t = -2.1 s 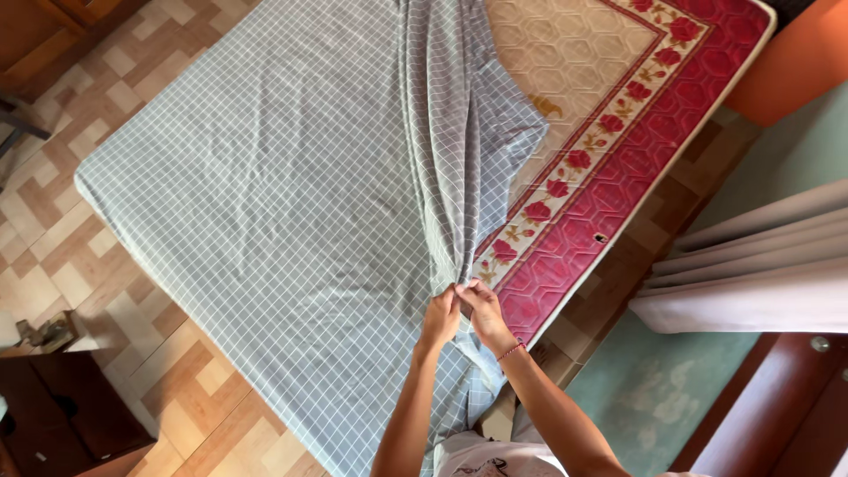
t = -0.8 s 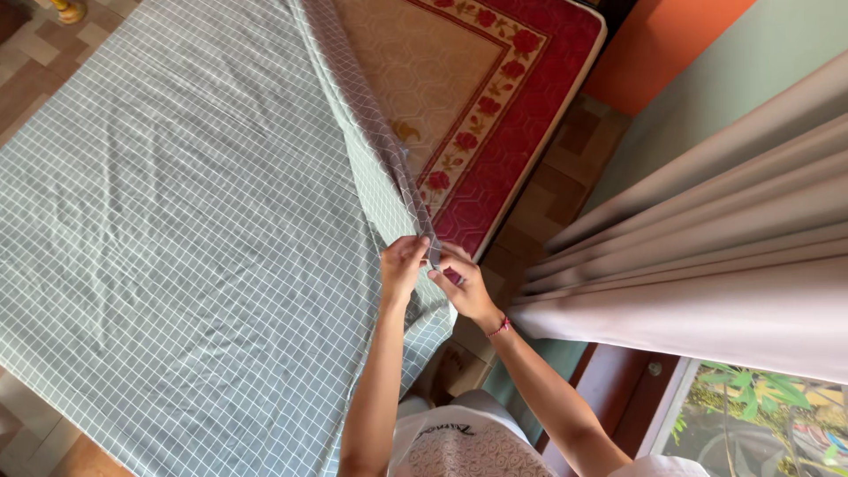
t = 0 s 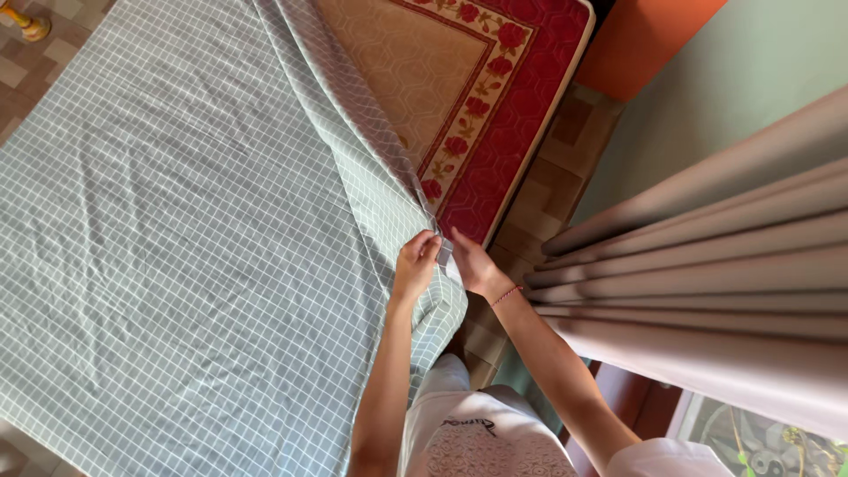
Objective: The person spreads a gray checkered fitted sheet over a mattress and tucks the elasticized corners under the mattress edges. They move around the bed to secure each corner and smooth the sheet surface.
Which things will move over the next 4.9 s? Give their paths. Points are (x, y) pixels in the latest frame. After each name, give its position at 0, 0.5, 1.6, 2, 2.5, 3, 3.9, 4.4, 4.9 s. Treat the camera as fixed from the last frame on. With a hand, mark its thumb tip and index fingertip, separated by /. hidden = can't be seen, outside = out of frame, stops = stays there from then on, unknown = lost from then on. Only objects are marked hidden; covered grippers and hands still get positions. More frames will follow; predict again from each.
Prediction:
gray checkered fitted sheet: (205, 238) (200, 191) (184, 184) (233, 136) (288, 105) (310, 95) (246, 113) (253, 117) (300, 35)
left hand: (438, 239)/(440, 247) (417, 225)/(418, 234) (408, 174)/(401, 195) (452, 120)/(441, 142) (509, 116)/(495, 137) (537, 105)/(518, 129) (429, 77)/(433, 79) (453, 68)/(459, 70) (516, 13)/(519, 26)
right hand: (453, 230)/(430, 242) (446, 148)/(437, 146) (406, 156)/(397, 167) (501, 34)/(483, 31) (546, 38)/(546, 45) (550, 45)/(528, 59) (451, 77)/(434, 62) (458, 90)/(450, 91) outside

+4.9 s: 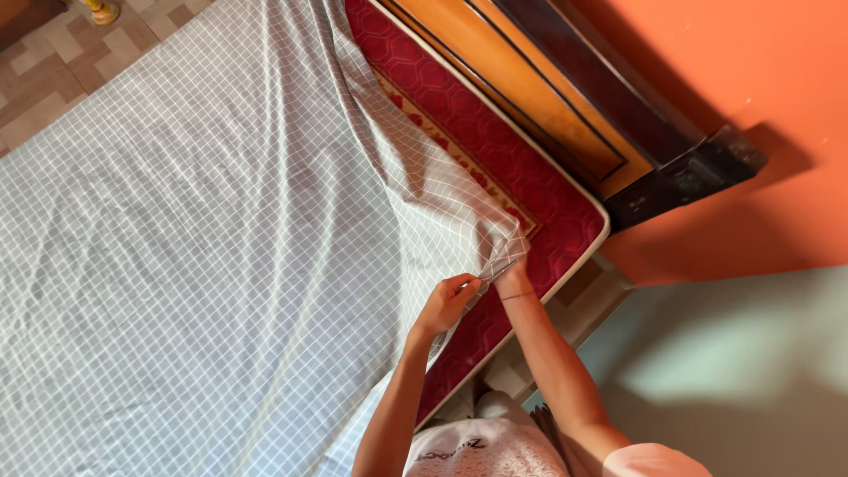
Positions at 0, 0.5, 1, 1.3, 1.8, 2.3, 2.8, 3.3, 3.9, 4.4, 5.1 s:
gray checkered fitted sheet: (232, 245) (272, 233) (267, 231) (260, 219) (303, 197) (362, 171) (420, 167) (433, 165) (448, 172) (450, 174) (448, 182)
left hand: (478, 283)/(481, 289) (499, 258)/(501, 257) (472, 265)/(469, 263) (482, 282)/(476, 280) (503, 277)/(503, 270) (553, 235)/(553, 228) (594, 209)/(593, 202) (589, 207)/(581, 198) (587, 205)/(570, 191) (593, 194)/(561, 200) (593, 196)/(566, 190)
right hand: (508, 218)/(491, 210) (538, 224)/(530, 215) (558, 200)/(552, 186) (550, 237)/(535, 237) (573, 247)/(576, 248) (634, 230)/(633, 230) (625, 238)/(622, 247) (623, 237)/(618, 245) (625, 240)/(625, 237) (623, 241)/(622, 241) (624, 239)/(621, 242)

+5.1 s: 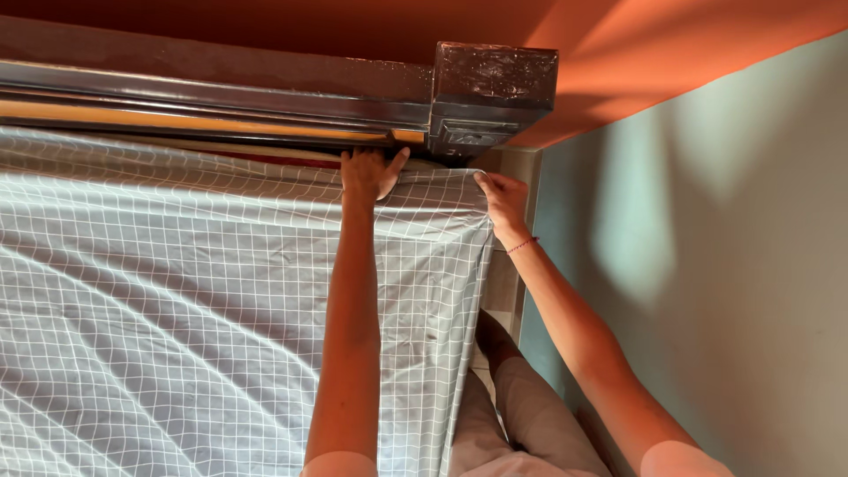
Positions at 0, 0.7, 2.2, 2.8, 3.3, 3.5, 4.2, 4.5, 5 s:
gray checkered fitted sheet: (225, 311) (221, 305) (229, 306) (251, 299) (259, 289) (258, 288) (260, 285) (256, 283) (258, 291)
left hand: (407, 152)/(378, 156) (407, 166)/(378, 160) (406, 164)/(377, 163) (452, 188)/(458, 180) (463, 216)/(461, 207) (475, 198)/(465, 188) (465, 199)/(455, 201) (456, 197)/(451, 197) (458, 204)/(461, 202)
right hand: (478, 176)/(478, 179) (462, 168)/(459, 175) (457, 173)/(432, 182) (473, 181)/(445, 188) (452, 202)/(449, 190) (458, 198)/(452, 188) (484, 200)/(450, 194) (474, 206)/(440, 206) (436, 212)/(432, 209)

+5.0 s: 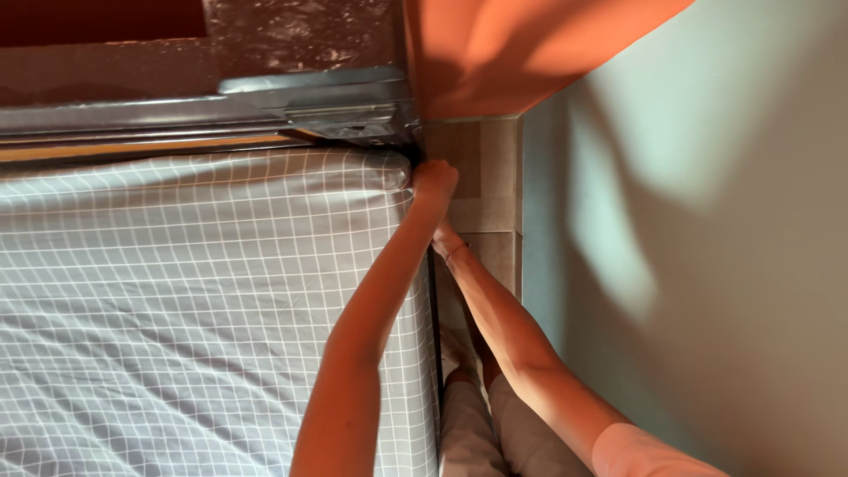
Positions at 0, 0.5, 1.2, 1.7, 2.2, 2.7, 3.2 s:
gray checkered fitted sheet: (212, 318) (211, 324) (194, 328) (194, 327) (193, 328) (189, 329) (162, 365)
left hand: (438, 188)/(441, 184) (376, 166)/(366, 155) (373, 164)/(326, 158) (376, 163)/(326, 159) (375, 165)/(327, 159) (380, 165)/(329, 163) (362, 203)/(312, 175)
right hand: (413, 199)/(410, 195) (418, 193)/(408, 200) (425, 191)/(419, 190) (422, 174)/(419, 175) (424, 173)/(424, 172) (427, 169)/(427, 166) (415, 194)/(421, 182)

